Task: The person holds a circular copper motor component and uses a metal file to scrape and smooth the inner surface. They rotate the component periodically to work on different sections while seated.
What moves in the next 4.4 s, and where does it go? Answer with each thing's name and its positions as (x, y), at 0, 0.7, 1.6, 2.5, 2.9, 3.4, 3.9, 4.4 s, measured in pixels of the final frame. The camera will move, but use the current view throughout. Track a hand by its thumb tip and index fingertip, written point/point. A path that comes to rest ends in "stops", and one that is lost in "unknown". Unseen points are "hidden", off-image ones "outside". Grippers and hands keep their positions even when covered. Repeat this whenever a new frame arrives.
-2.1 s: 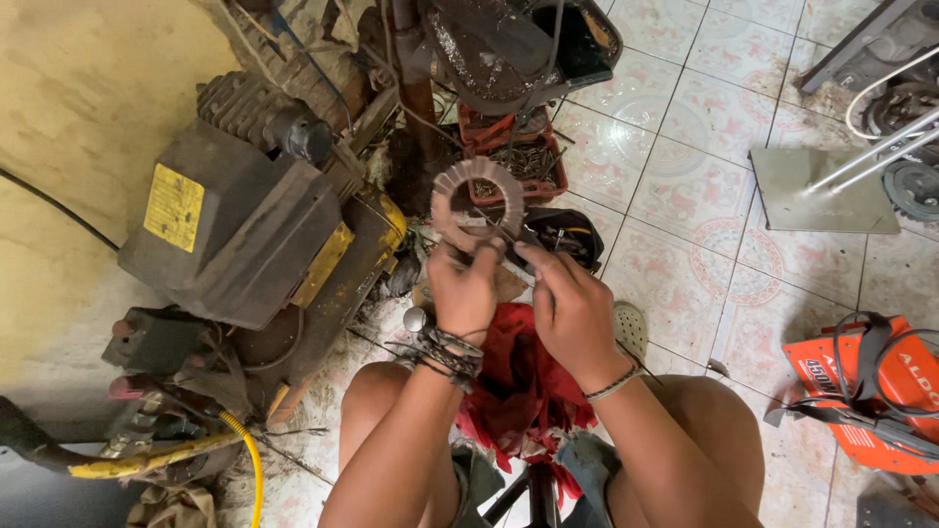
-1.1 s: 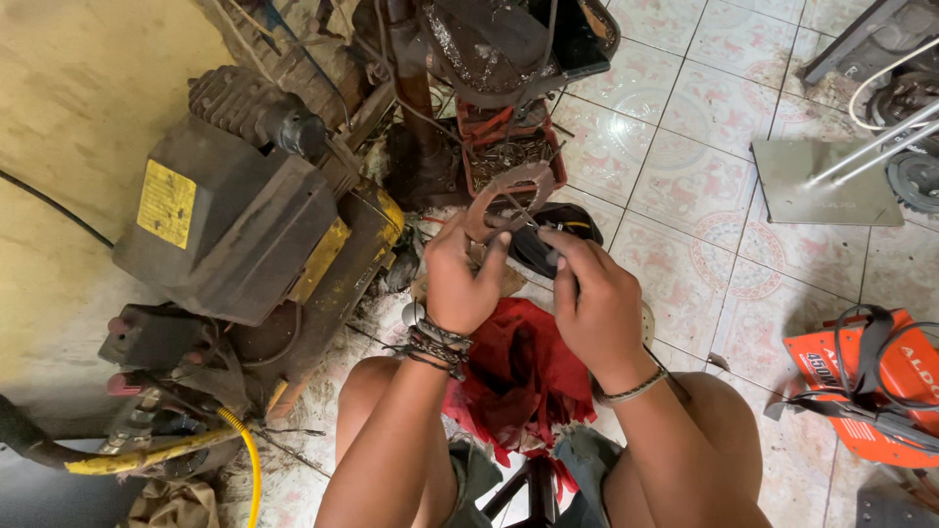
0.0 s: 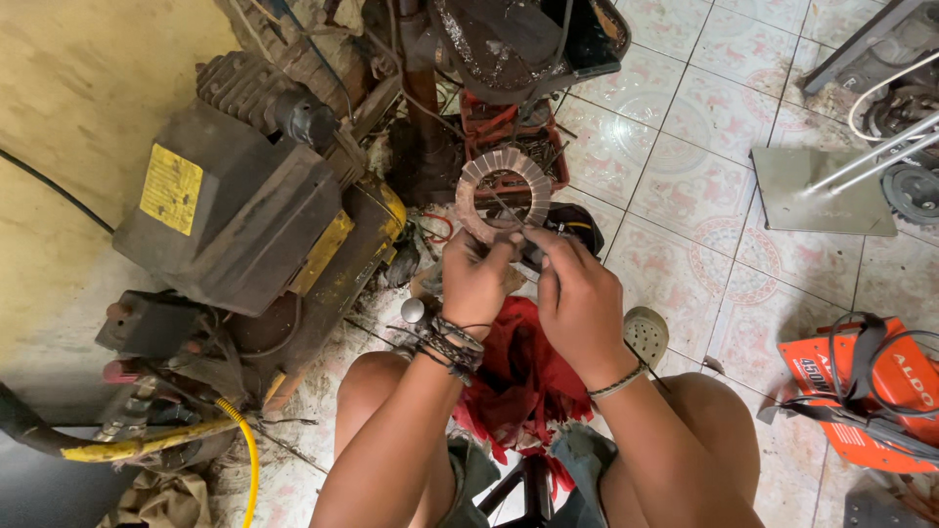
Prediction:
grooved copper ring: (503, 197) (449, 187) (485, 195) (470, 183) (491, 195) (437, 187) (452, 188) (471, 194)
thin flat metal file blade: (528, 235) (516, 246) (541, 235) (524, 240) (525, 238) (520, 253) stops
left hand: (513, 232)/(514, 232) (465, 221)/(463, 210) (484, 225)/(483, 209) (484, 216)/(485, 219) (505, 231)/(508, 232) (462, 217)/(455, 211) (472, 220)/(468, 212) (491, 223)/(491, 222)
right hand: (554, 259)/(526, 233) (552, 274)/(520, 247) (562, 255)/(534, 232) (555, 268)/(529, 243) (552, 268)/(528, 242) (558, 288)/(527, 261) stops

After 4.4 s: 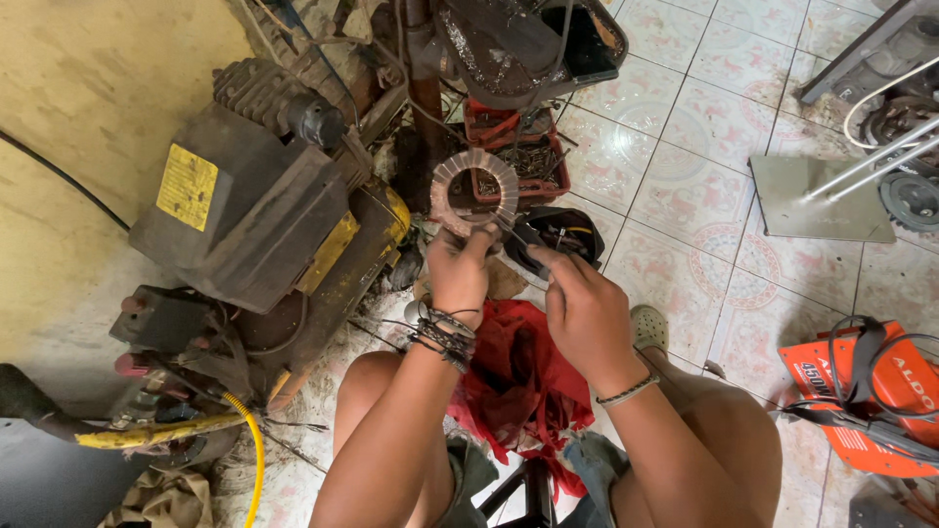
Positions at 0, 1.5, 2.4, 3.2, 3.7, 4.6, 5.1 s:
grooved copper ring: (474, 194) (480, 184) (496, 189) (490, 187) (487, 187) (504, 193) (508, 198)
left hand: (494, 222)/(493, 221) (497, 220)/(494, 224) (513, 229)/(509, 227) (511, 224)/(509, 229) (509, 221)/(509, 225) (521, 230)/(520, 233) (521, 231)/(519, 231)
right hand: (562, 278)/(530, 250) (561, 265)/(540, 240) (555, 262)/(532, 238) (552, 264)/(528, 243) (555, 262)/(530, 240) stops

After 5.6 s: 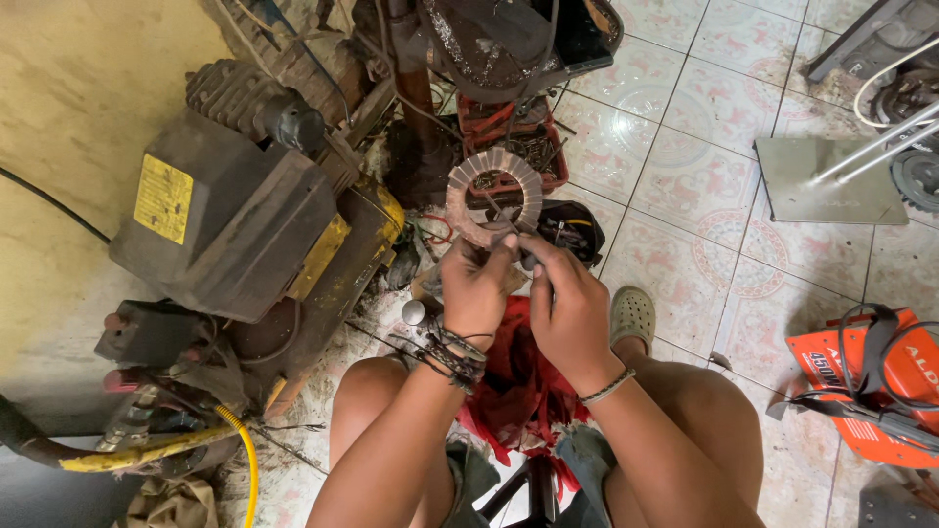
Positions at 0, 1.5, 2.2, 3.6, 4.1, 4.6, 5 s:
grooved copper ring: (494, 197) (465, 183) (461, 183) (543, 213) (485, 189) stops
thin flat metal file blade: (522, 236) (515, 239) (511, 238) (604, 223) (532, 241) (516, 237) (518, 232)
left hand: (512, 233)/(510, 233) (489, 222)/(487, 225) (488, 219)/(486, 223) (544, 248)/(549, 254) (497, 231)/(498, 240) (500, 230)/(498, 235) (504, 233)/(504, 231)
right hand: (545, 263)/(522, 239) (538, 264)/(514, 238) (541, 265)/(515, 243) (597, 241)/(617, 206) (553, 265)/(534, 231) (543, 267)/(521, 240) (543, 265)/(520, 238)

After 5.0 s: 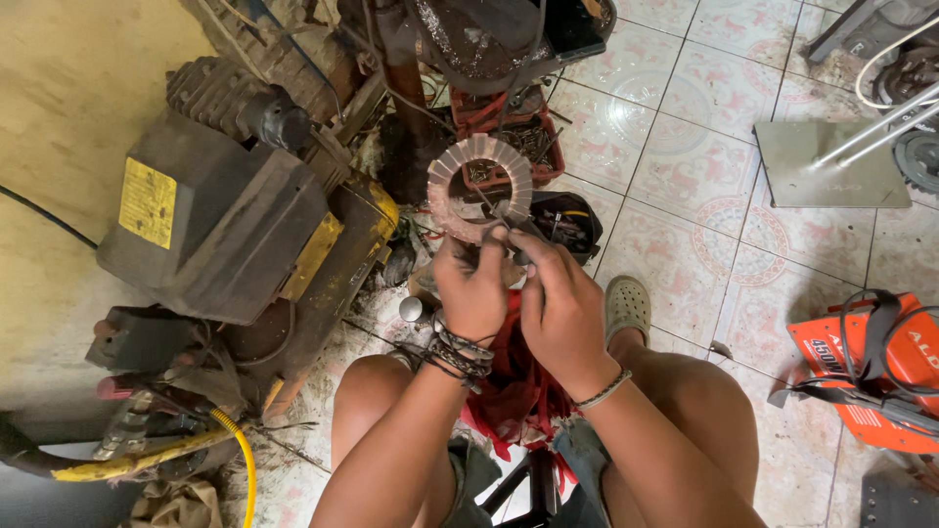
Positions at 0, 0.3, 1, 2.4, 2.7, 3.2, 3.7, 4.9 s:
grooved copper ring: (480, 188) (480, 190) (463, 185) (469, 185) (472, 188) (474, 190) (471, 189) (430, 181)
thin flat metal file blade: (511, 230) (508, 229) (498, 232) (500, 229) (498, 225) (497, 224) (493, 223) (477, 235)
left hand: (497, 230)/(497, 228) (497, 234)/(497, 232) (486, 225)/(486, 223) (488, 225)/(490, 225) (490, 226)/(490, 227) (487, 232)/(490, 231) (481, 233)/(487, 232) (455, 222)/(457, 222)
right hand: (537, 263)/(513, 237) (535, 263)/(511, 232) (528, 265)/(504, 237) (527, 262)/(504, 231) (526, 257)/(501, 224) (528, 257)/(500, 223) (519, 255)/(490, 223) (507, 267)/(476, 236)

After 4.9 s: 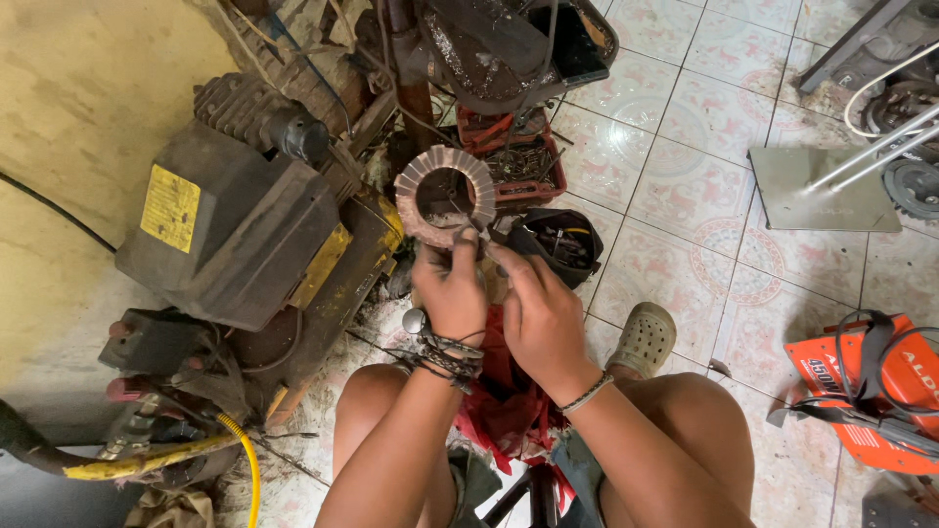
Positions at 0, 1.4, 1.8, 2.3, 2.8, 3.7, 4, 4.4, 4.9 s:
grooved copper ring: (445, 195) (438, 195) (457, 199) (458, 199) (451, 199) (399, 180) (447, 187) (476, 209) (454, 203)
thin flat metal file blade: (490, 246) (491, 247) (492, 238) (492, 237) (491, 240) (536, 241) (535, 245) (521, 246) (533, 252)
left hand: (467, 234)/(469, 235) (462, 230)/(464, 231) (479, 234)/(481, 234) (476, 235)/(478, 237) (473, 234)/(473, 230) (423, 211)/(431, 208) (451, 228)/(458, 215) (464, 233)/(476, 231) (467, 243)/(473, 246)
right hand: (518, 278)/(489, 247) (517, 281)/(487, 248) (521, 276)/(493, 243) (520, 272)/(489, 239) (519, 276)/(491, 245) (557, 281)/(536, 242) (560, 275)/(541, 242) (546, 272)/(520, 247) (551, 278)/(534, 243)

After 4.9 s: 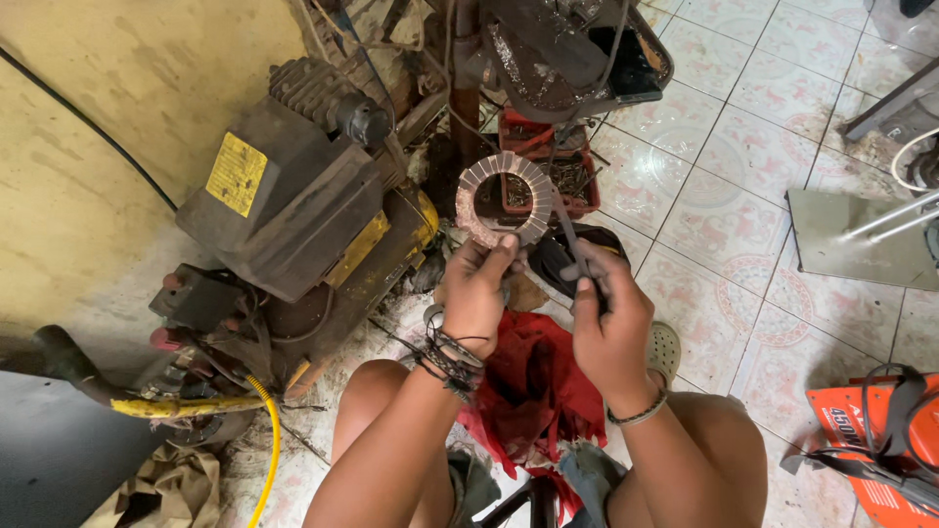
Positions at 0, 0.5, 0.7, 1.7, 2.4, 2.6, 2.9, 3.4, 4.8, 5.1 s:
grooved copper ring: (503, 199) (494, 191) (492, 192) (486, 193) (497, 200) (519, 208) (500, 199) (452, 184) (489, 183) (523, 197)
thin flat metal file blade: (577, 252) (546, 253) (546, 256) (527, 245) (530, 245) (537, 241) (531, 244) (529, 258) (543, 248) (555, 244)
left hand: (511, 240)/(515, 244) (506, 236)/(510, 244) (507, 229)/(513, 242) (501, 234)/(508, 234) (511, 238)/(518, 239) (526, 245)/(533, 250) (512, 237)/(517, 238) (467, 225)/(473, 236) (498, 222)/(507, 233) (533, 234)/(536, 246)
right hand: (591, 279)/(579, 244) (569, 284)/(549, 249) (568, 283)/(545, 249) (555, 286)/(533, 253) (552, 280)/(531, 246) (553, 273)/(537, 238) (552, 279)/(533, 246) (557, 294)/(532, 264) (570, 287)/(549, 258) (574, 280)/(556, 246)

